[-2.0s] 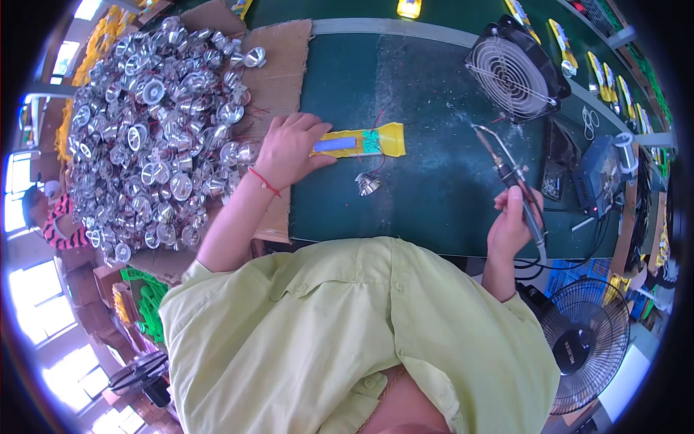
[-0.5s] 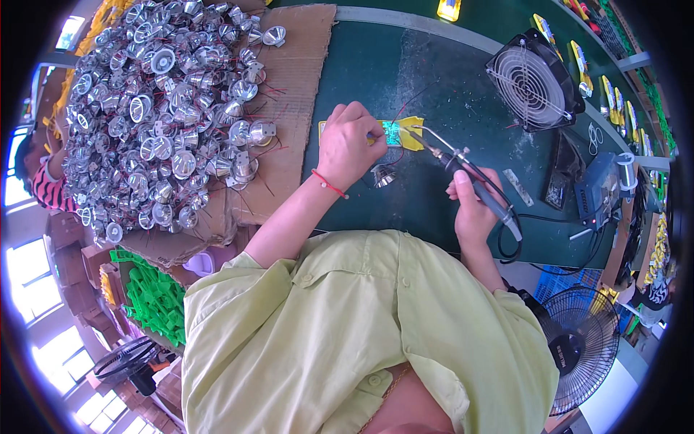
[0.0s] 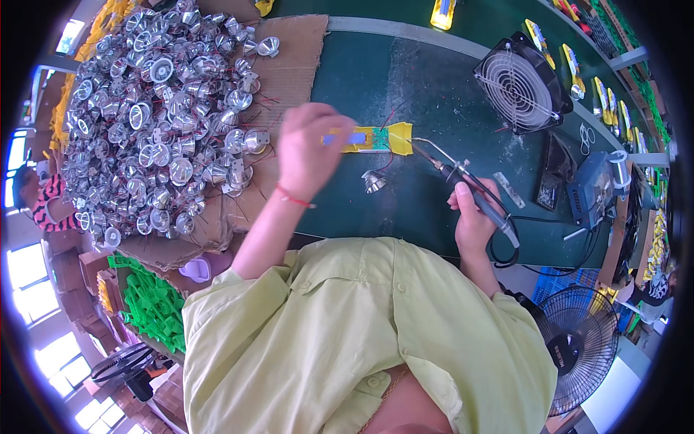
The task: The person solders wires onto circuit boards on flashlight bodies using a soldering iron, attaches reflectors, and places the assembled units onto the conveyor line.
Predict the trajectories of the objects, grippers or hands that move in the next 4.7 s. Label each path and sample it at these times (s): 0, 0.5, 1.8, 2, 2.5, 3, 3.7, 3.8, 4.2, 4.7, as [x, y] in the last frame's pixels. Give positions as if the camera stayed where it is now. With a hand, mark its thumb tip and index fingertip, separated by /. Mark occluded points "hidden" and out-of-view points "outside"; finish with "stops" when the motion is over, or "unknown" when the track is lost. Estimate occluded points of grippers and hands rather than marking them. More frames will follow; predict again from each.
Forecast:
soldering iron with solder feed tube: [466, 189] [460, 188] [471, 179] [477, 178] [476, 169] [470, 179] [477, 174] [476, 177] [464, 190] [460, 194]
yellow flashlight body with battery and circuit board: [367, 139] [367, 139] [367, 139] [369, 135] [379, 15] outside stops
silver reflector with wires: [374, 181] [374, 181] [374, 181] [374, 181] [412, 20] outside stops
left hand: [337, 127]/[337, 121] [361, 147]/[363, 140] [370, 150]/[368, 147] [365, 155]/[368, 142] [358, 49]/[353, 34] outside [336, 149]/[323, 104] [292, 155]/[271, 118] [292, 151]/[289, 135] [311, 164]/[314, 143]
right hand: [459, 186]/[465, 180] [447, 186]/[455, 179] [462, 178]/[469, 172] [467, 174]/[473, 174] [468, 165]/[472, 166] [455, 172]/[462, 171] [460, 167]/[466, 163] [460, 172]/[466, 168] [449, 187]/[455, 182] [448, 191]/[453, 186]

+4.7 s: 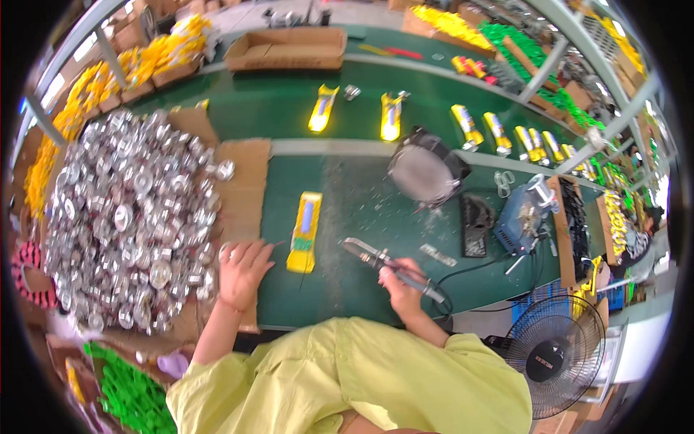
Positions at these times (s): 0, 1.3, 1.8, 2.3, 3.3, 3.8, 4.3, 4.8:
soldering iron with solder feed tube: [395, 270] [363, 268] [362, 262] [367, 258] [374, 269] [363, 270] [377, 264] [335, 233]
silver reflector with wires: [228, 254] hidden hidden hidden [285, 255] [287, 261] [289, 268] [291, 273]
left hand: [270, 266]/[270, 249] [300, 252]/[296, 249] [303, 250]/[297, 250] [302, 249]/[298, 249] [300, 267]/[297, 261] [304, 252]/[297, 252] [304, 252]/[297, 251] [300, 245]/[295, 241]
right hand: [384, 270]/[388, 265] [350, 267]/[357, 261] [350, 261]/[356, 256] [359, 257]/[363, 253] [365, 268]/[371, 262] [353, 268]/[359, 263] [369, 262]/[374, 256] [325, 242]/[335, 219]

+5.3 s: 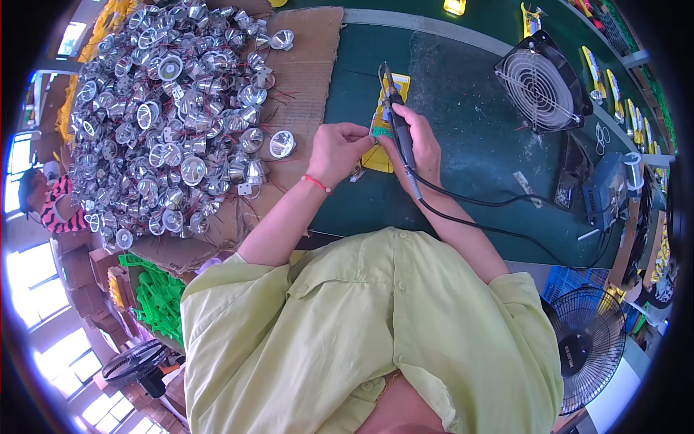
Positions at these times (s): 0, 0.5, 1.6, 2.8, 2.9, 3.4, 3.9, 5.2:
soldering iron with solder feed tube: [399, 127] [434, 135] [597, 207] [597, 207] [597, 207] [597, 207] [601, 196] [479, 212]
yellow flashlight body with battery and circuit board: [387, 123] [387, 121] [386, 139] [388, 140] [389, 139] [387, 145] [401, 161] [394, 164]
silver reflector with wires: [356, 173] [359, 173] hidden hidden [354, 196] [354, 196] [456, 139] [456, 149]
left hand: [371, 139]/[366, 135] [371, 139]/[367, 136] [372, 167]/[367, 152] [366, 165]/[369, 154] [362, 163]/[364, 152] [376, 136]/[401, 129] [387, 170]/[392, 159] [397, 168]/[398, 164]
right hand: [383, 137]/[398, 106] [411, 145]/[434, 117] [422, 177]/[426, 159] [387, 161]/[388, 156] [390, 166]/[390, 155] [577, 192]/[582, 190] [589, 174]/[590, 174] [462, 203]/[468, 195]

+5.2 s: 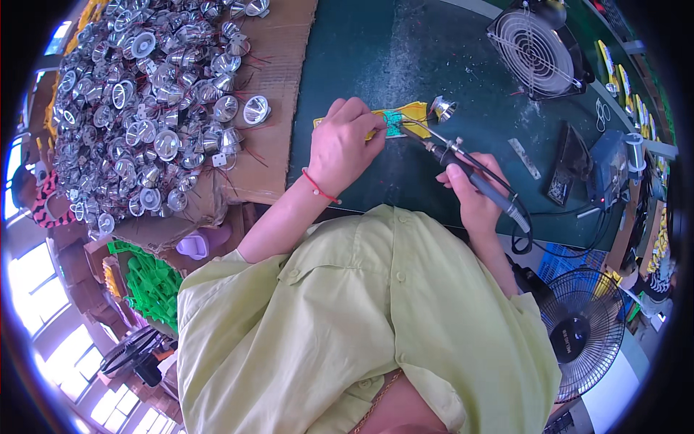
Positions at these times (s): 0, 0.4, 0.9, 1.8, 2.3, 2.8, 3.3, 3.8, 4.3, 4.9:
soldering iron with solder feed tube: [468, 176] [464, 174] [486, 179] [482, 178] [472, 173] [470, 174] [502, 161] [503, 135] [496, 132] [469, 141]
yellow flashlight body with battery and circuit board: [374, 124] [374, 124] [374, 124] [374, 124] [374, 124] [374, 124] [381, 120] outside outside outside
silver reflector with wires: [442, 109] [442, 109] [442, 109] [442, 109] [442, 109] [442, 109] [442, 104] outside outside outside
yellow flashlight body with battery and circuit board: outside outside outside outside outside outside outside outside outside [375, 86]
left hand: [378, 131]/[379, 127] [379, 132]/[379, 128] [378, 130]/[378, 127] [367, 131]/[371, 123] [379, 138]/[381, 131] [377, 139]/[380, 134] [371, 138]/[378, 120] outside outside [272, 100]/[247, 114]
right hand: [450, 168]/[457, 160] [448, 168]/[455, 159] [473, 169]/[480, 162] [465, 172]/[473, 162] [457, 171]/[464, 161] [455, 174]/[463, 165] [487, 160]/[492, 151] [488, 142]/[492, 140] [479, 142]/[484, 138] [475, 144]/[473, 140]

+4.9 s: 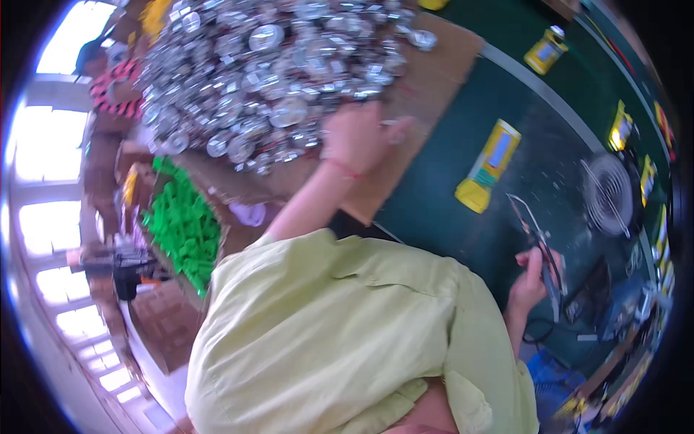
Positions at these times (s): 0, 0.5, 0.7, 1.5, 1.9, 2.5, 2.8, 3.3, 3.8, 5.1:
soldering iron with solder feed tube: [540, 250] [536, 260] [521, 262] [512, 247] [521, 253] [514, 252] [522, 258] [537, 274] [546, 279] [521, 269]
yellow flashlight body with battery and circuit board: [488, 165] [488, 165] [488, 165] [488, 165] [488, 165] [488, 165] [488, 165] [488, 165] [487, 185] [485, 185]
silver reflector with wires: hidden hidden [420, 188] hidden hidden [448, 210] [448, 210] [448, 210] [526, 228] [523, 236]
left hand: [402, 128]/[373, 126] [430, 141]/[431, 130] [447, 172]/[440, 171] [470, 181]/[458, 179] [470, 181]/[458, 180] [472, 187]/[463, 184] [473, 187]/[464, 184] [476, 145]/[496, 140] [483, 189]/[491, 181] [480, 189]/[479, 183]
right hand: [537, 251]/[537, 247] [530, 260]/[534, 252] [510, 255]/[519, 249] [503, 234]/[509, 232] [514, 240]/[520, 237] [506, 240]/[513, 238] [512, 241]/[518, 239] [532, 263]/[537, 259] [542, 269]/[547, 265] [511, 257]/[519, 256]

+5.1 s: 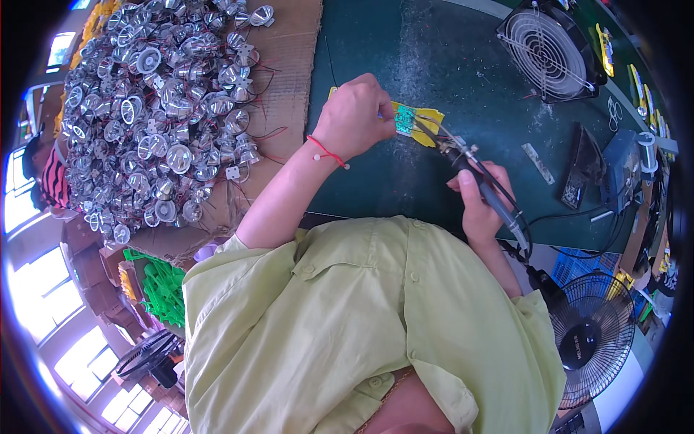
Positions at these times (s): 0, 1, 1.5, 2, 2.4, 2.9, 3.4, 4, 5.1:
soldering iron with solder feed tube: [477, 180] [479, 181] [471, 178] [492, 181] [489, 184] [488, 186] [484, 183] [477, 179] [477, 183]
right hand: [458, 174]/[468, 167] [466, 176]/[475, 167] [455, 172]/[464, 165] [476, 175]/[484, 166] [474, 177]/[482, 168] [474, 179]/[483, 170] [468, 179]/[477, 170] [464, 177]/[472, 168] [464, 180]/[471, 170]

